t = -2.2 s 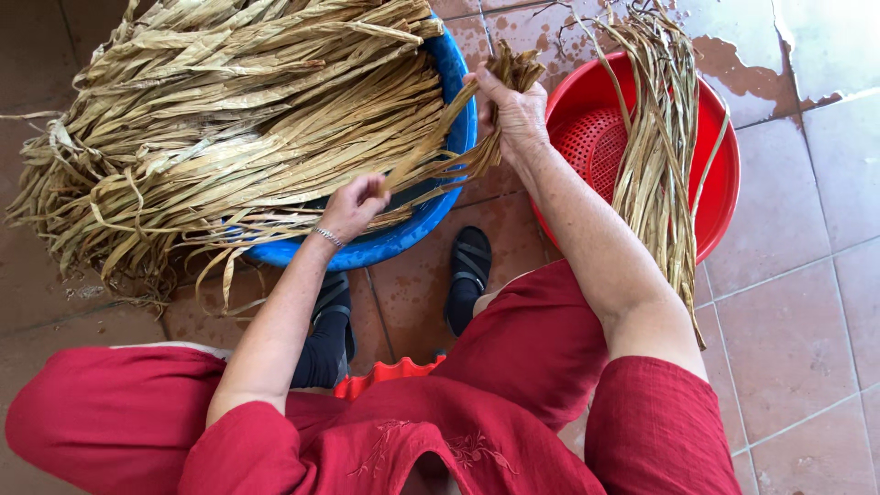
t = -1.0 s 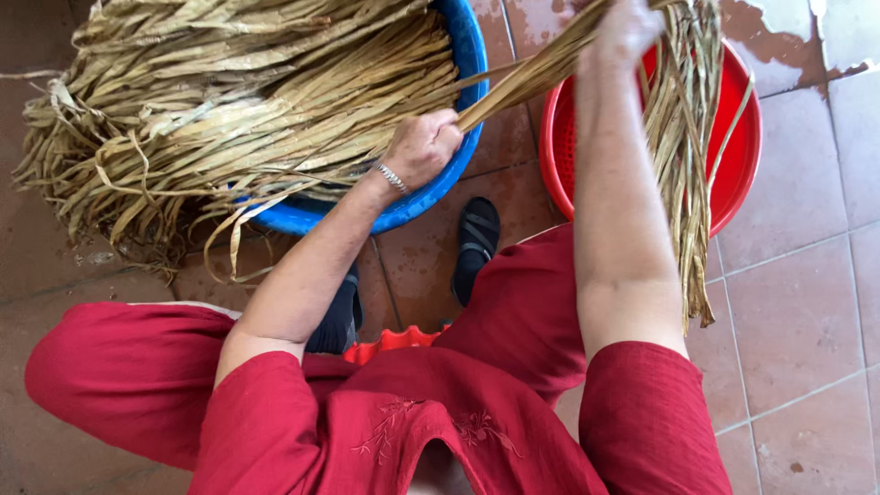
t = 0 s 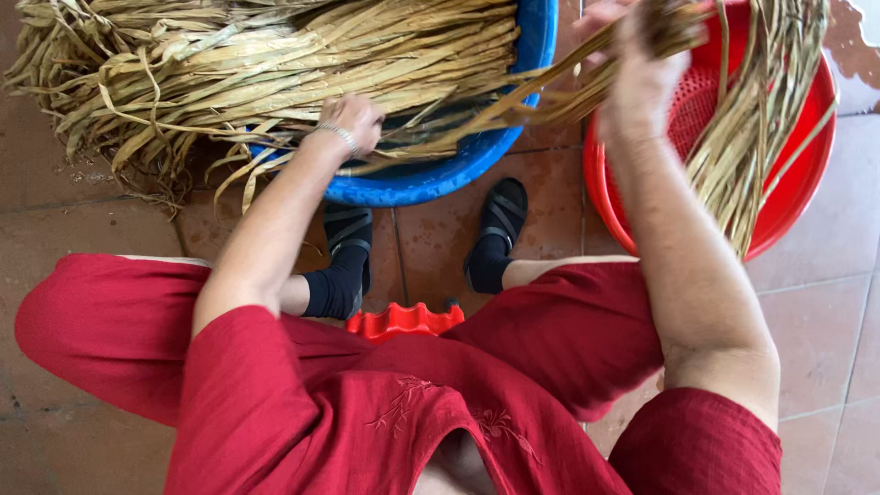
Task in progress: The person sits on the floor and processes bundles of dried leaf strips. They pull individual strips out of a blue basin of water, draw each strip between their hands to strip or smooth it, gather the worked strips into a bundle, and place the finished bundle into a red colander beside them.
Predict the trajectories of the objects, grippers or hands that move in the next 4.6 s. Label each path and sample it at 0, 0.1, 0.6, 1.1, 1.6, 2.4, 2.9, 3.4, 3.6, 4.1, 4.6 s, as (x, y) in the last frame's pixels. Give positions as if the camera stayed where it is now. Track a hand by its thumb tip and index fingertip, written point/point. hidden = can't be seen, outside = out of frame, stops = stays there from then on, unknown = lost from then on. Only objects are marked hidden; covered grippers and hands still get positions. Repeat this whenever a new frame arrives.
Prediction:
thick bundle of dried leaf strips: (550, 107) (543, 105) (534, 103) (539, 111) (544, 106) (542, 92) (539, 64) (563, 76) (571, 86) (586, 86) (576, 93)
left hand: (372, 121)/(377, 117) (376, 85)/(379, 81) (381, 27)/(375, 24) (439, 93)/(452, 80) (441, 141)/(457, 131) (455, 131)/(466, 94) (523, 16)/(542, 7) (540, 51)/(539, 71) (523, 83)/(518, 96) (436, 124)/(431, 131) (353, 129)/(353, 126)
right hand: (638, 8)/(633, 9) (576, 23)/(571, 22) (549, 31)/(541, 35) (554, 30)/(547, 37) outside/(573, 4) outside outside outside outside outside (833, 1)/(811, 8)

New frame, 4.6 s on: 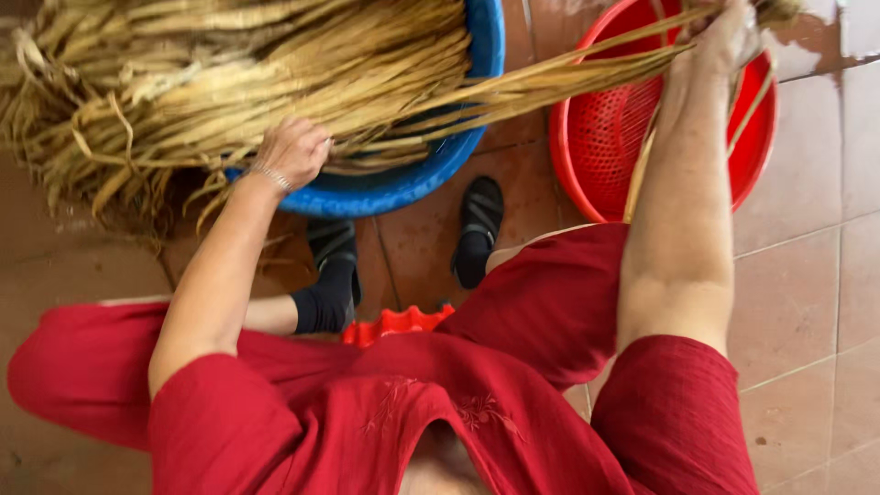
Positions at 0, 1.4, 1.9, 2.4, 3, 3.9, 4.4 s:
thick bundle of dried leaf strips: (529, 87) (503, 92) (480, 88) (507, 69) (547, 71) (543, 87) (498, 117)
left hand: (325, 146)/(324, 143) (395, 97)/(393, 96) (465, 39)/(467, 46) (500, 47)/(503, 61) (450, 127)/(447, 133) (349, 144)/(353, 113) (347, 178)/(347, 169)
right hand: outside (526, 3)/(518, 8) (476, 20)/(473, 13) outside outside outside (504, 37)/(505, 35)

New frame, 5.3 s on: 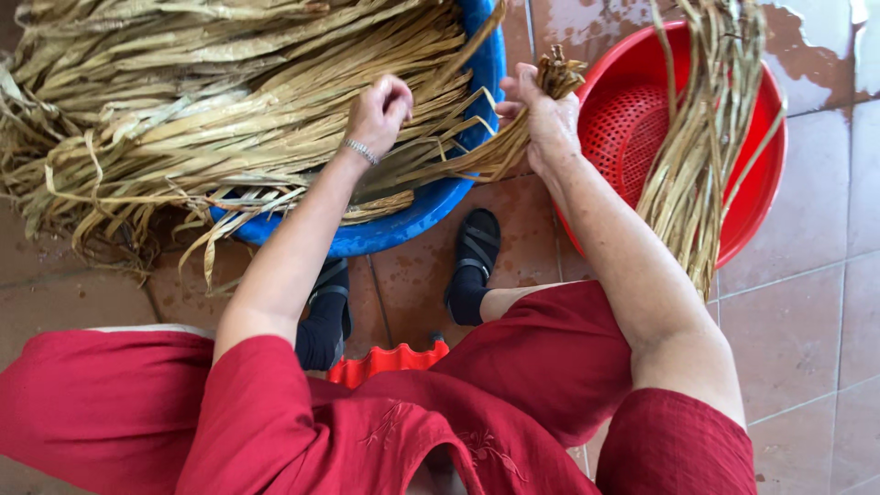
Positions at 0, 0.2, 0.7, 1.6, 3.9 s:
thick bundle of dried leaf strips: (502, 148) (504, 142) (490, 142) (539, 119) (405, 129)
left hand: (406, 98)/(410, 101) (428, 130)/(428, 129) (496, 75)/(509, 76) (432, 178)/(434, 179) (331, 167)/(320, 163)
right hand: (525, 69)/(521, 68) (523, 61)/(528, 50) (502, 64)/(491, 60) (711, 12)/(696, 17) unknown

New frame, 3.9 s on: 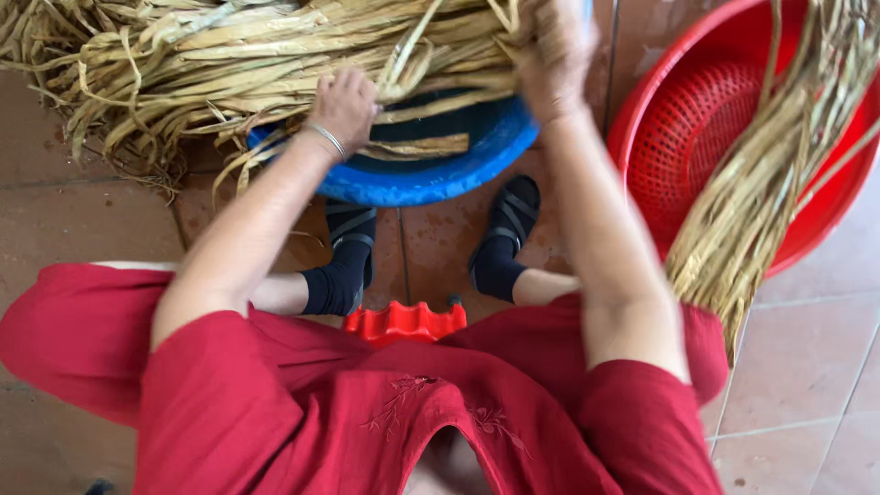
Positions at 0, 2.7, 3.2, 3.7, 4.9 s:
thick bundle of dried leaf strips: (461, 76) (618, 32) (538, 175) (708, 232) (664, 290)
left hand: (374, 108)/(363, 101) (431, 25)/outside (420, 12)/outside unknown

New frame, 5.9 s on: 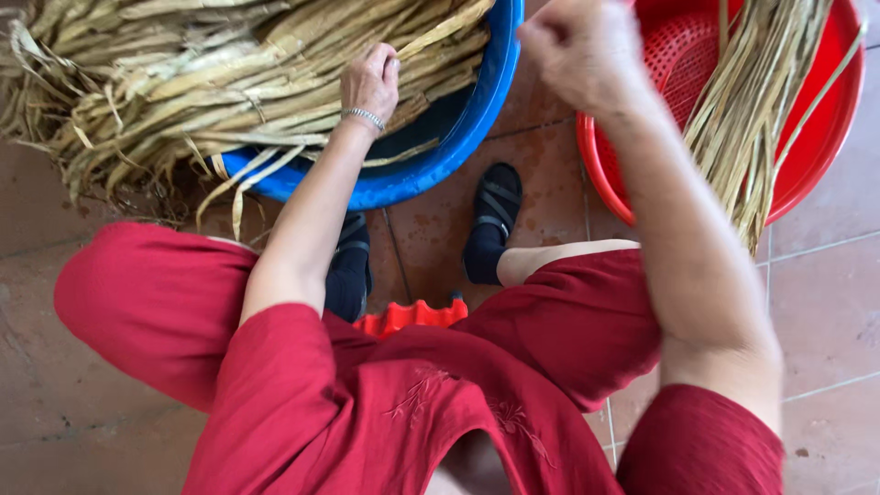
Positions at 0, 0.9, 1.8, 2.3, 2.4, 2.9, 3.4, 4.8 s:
thin bundle of dried leaf strips: (433, 34) outside (571, 1) (569, 64) (571, 67) (551, 93) (493, 71) (517, 16)
left hand: (401, 54)/(398, 51) outside (540, 24)/(536, 35) (451, 118)/(447, 118) (429, 119)/(423, 119) (317, 138)/(310, 141) (454, 89)/(465, 64) (495, 25)/(500, 48)
right hand: (531, 30)/(533, 37) outside unknown

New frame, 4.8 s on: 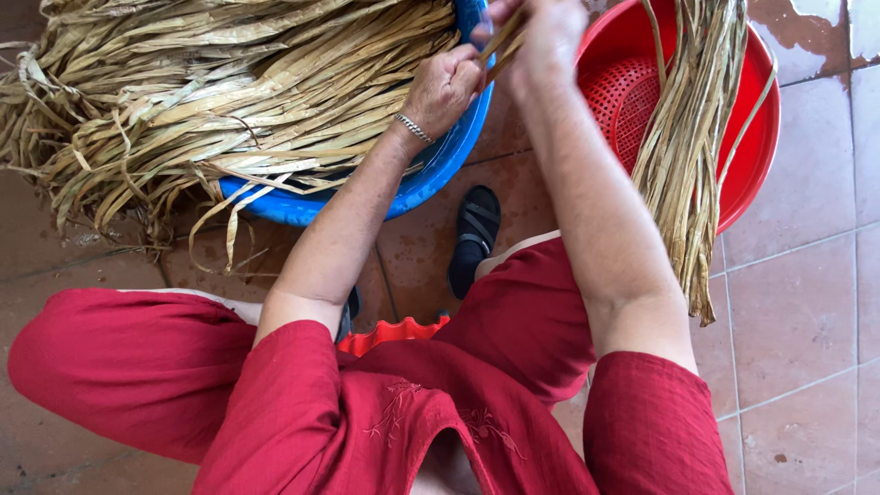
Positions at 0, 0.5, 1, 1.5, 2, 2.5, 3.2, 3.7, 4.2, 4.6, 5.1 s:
thin bundle of dried leaf strips: (492, 58) (489, 79) (502, 101) (507, 120) (468, 132) (485, 126) (480, 120) (465, 101) (461, 97) (497, 31) (520, 53)
left hand: (475, 65)/(479, 84) (438, 112)/(437, 122) (364, 145)/(360, 157) (308, 164)/(303, 173) (337, 188)/(338, 183) (377, 131)/(386, 110) (412, 126)/(414, 112) (449, 46)/(452, 57) (455, 19)/(463, 36) (491, 22)/(497, 34) (488, 67)/(487, 76)

